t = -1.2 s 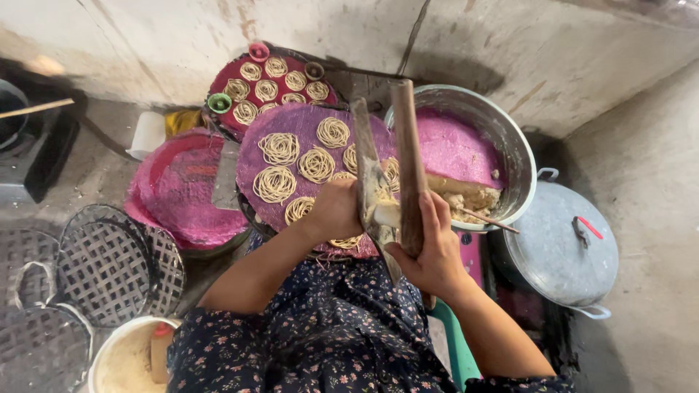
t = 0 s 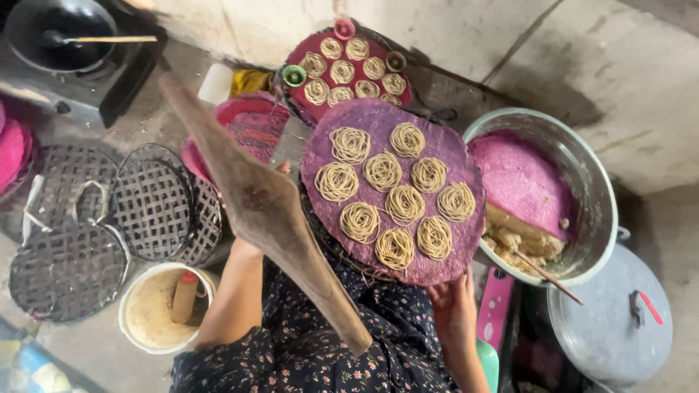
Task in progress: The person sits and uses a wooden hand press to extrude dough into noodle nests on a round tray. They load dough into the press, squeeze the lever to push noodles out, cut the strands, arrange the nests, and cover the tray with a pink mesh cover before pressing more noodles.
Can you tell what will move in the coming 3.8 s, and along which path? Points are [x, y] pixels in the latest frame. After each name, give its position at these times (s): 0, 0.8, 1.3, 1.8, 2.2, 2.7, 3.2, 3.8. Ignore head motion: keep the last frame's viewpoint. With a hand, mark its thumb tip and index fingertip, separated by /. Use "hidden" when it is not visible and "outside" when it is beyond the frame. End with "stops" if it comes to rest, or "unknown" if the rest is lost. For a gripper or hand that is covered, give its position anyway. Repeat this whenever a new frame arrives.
wooden noodle hand press: [262, 207] [326, 192] [433, 166] [432, 139] [395, 136] [400, 143] [396, 148] [408, 153]
round tray with purple mesh and noodle nests: [391, 191] [427, 175] [405, 185] stops
left hand: [289, 209]/[272, 159] [326, 216]/[314, 170] [393, 196]/[412, 137] outside [289, 16]/outside [270, 12]/outside [261, 12]/outside [380, 147]/[378, 146]
right hand: [464, 276]/[465, 259] [508, 163]/[505, 165] [486, 247]/[443, 219] [504, 187]/[438, 185] [447, 172]/[416, 177] [456, 196]/[436, 183] [454, 211]/[439, 203] [442, 219]/[433, 200]

